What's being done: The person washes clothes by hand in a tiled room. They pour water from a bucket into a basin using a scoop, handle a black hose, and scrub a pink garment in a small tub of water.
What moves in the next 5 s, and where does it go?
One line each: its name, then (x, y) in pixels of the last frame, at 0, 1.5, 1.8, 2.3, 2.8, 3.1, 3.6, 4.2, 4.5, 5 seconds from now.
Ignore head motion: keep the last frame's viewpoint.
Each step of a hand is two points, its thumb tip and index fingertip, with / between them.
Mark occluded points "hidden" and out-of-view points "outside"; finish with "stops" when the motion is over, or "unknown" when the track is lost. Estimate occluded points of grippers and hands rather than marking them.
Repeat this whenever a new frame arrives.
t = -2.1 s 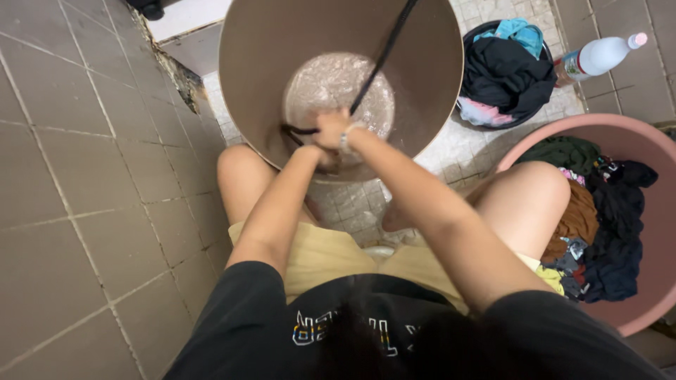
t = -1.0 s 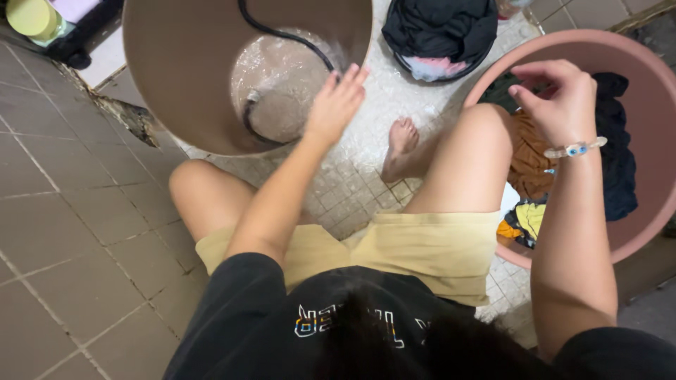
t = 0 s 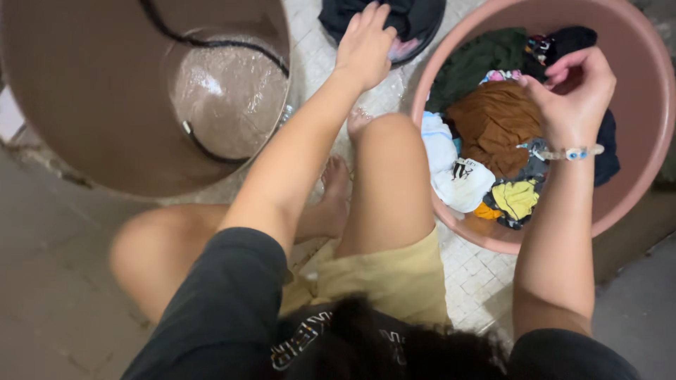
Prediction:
pink garment: (401, 49) (368, 49) outside outside outside outside outside outside outside outside
left hand: (385, 59)/(390, 37) (366, 10)/(358, 8) outside outside outside outside outside outside outside outside
right hand: (526, 80)/(549, 72) (366, 24)/(365, 38) outside outside outside outside outside outside outside outside

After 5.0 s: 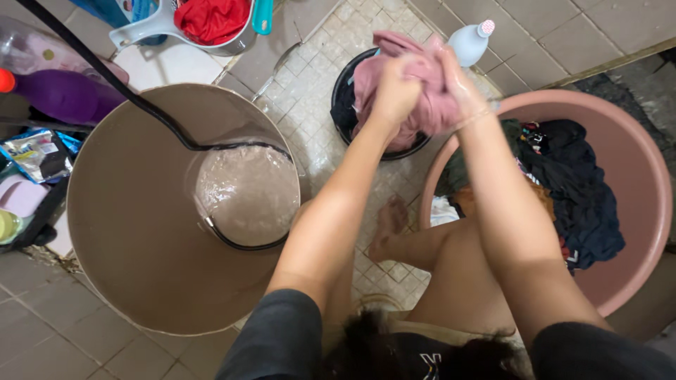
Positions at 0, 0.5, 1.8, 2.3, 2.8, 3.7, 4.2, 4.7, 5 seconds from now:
pink garment: (414, 90) (399, 73) (400, 86) (431, 70) (408, 81) (418, 74) (413, 93) (421, 83) (393, 77)
left hand: (417, 68)/(422, 68) (386, 64)/(404, 55) (413, 76)/(418, 68) (393, 49)/(397, 48) (392, 70)/(400, 64) (393, 54)/(399, 50) (410, 69)/(410, 65) (398, 47)/(407, 47) (382, 57)/(397, 49)
right hand: (421, 59)/(415, 65) (409, 78)/(408, 63) (434, 58)/(449, 45) (444, 56)/(449, 37) (424, 50)/(435, 45) (437, 52)/(427, 60) (456, 38)/(439, 47) (452, 50)/(445, 27) (382, 92)/(384, 75)

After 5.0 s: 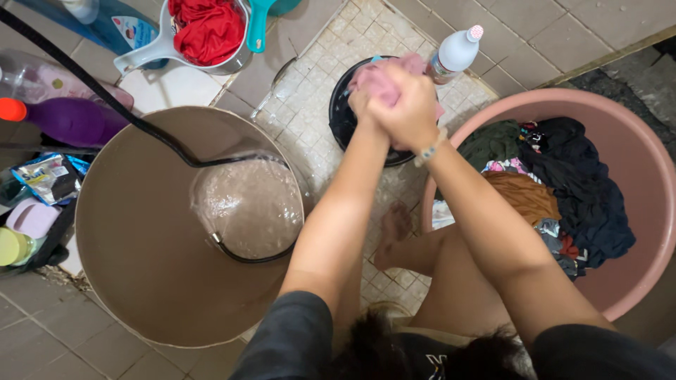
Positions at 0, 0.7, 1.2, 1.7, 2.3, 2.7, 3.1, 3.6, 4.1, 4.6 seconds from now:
pink garment: (387, 84) (399, 70) (419, 67) (394, 75) (419, 74) (431, 74) (405, 53) (406, 74) (405, 49) (409, 62)
left hand: (377, 66)/(391, 58) (381, 73)/(383, 58) (370, 67)/(375, 66) (359, 60)/(376, 46) (381, 61)/(406, 64) (402, 59)/(418, 55) (364, 54)/(387, 44) (372, 57)/(393, 48) (346, 47)/(358, 45) (376, 44)/(386, 35)
right hand: (375, 98)/(376, 82) (440, 43)/(428, 37) (368, 77)/(383, 89) (428, 57)/(408, 54) (442, 32)/(426, 31) (444, 40)/(417, 41) (447, 16)/(443, 0) (423, 47)/(407, 46) (433, 13)/(425, 2) (439, 33)/(413, 16)

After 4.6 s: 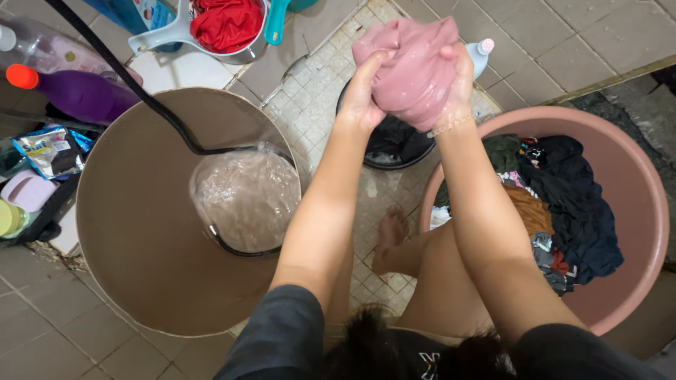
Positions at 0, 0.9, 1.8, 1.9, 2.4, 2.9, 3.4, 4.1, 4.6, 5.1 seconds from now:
pink garment: (412, 72) (412, 93) (326, 97) (275, 118) (226, 207) stops
black garment: (393, 139) (393, 139) (393, 139) (393, 139) (393, 139) (385, 125) (387, 114) (381, 120) (387, 117) (387, 110)
left hand: (382, 52)/(392, 44) (422, 94)/(417, 89) (278, 83)/(266, 73) (232, 116)/(223, 110) (241, 170)/(237, 165) (374, 118)/(372, 105) (371, 141)/(384, 111) (362, 119)/(369, 112) (378, 155)/(381, 107) (370, 139)/(380, 105)
right hand: (445, 46)/(420, 28) (410, 66)/(403, 69) (362, 59)/(341, 49) (323, 84)/(307, 66) (262, 136)/(251, 132) (393, 138)/(392, 118) (397, 155)/(382, 138) (401, 146)/(396, 124) (383, 156)/(392, 109) (377, 145)/(388, 104)

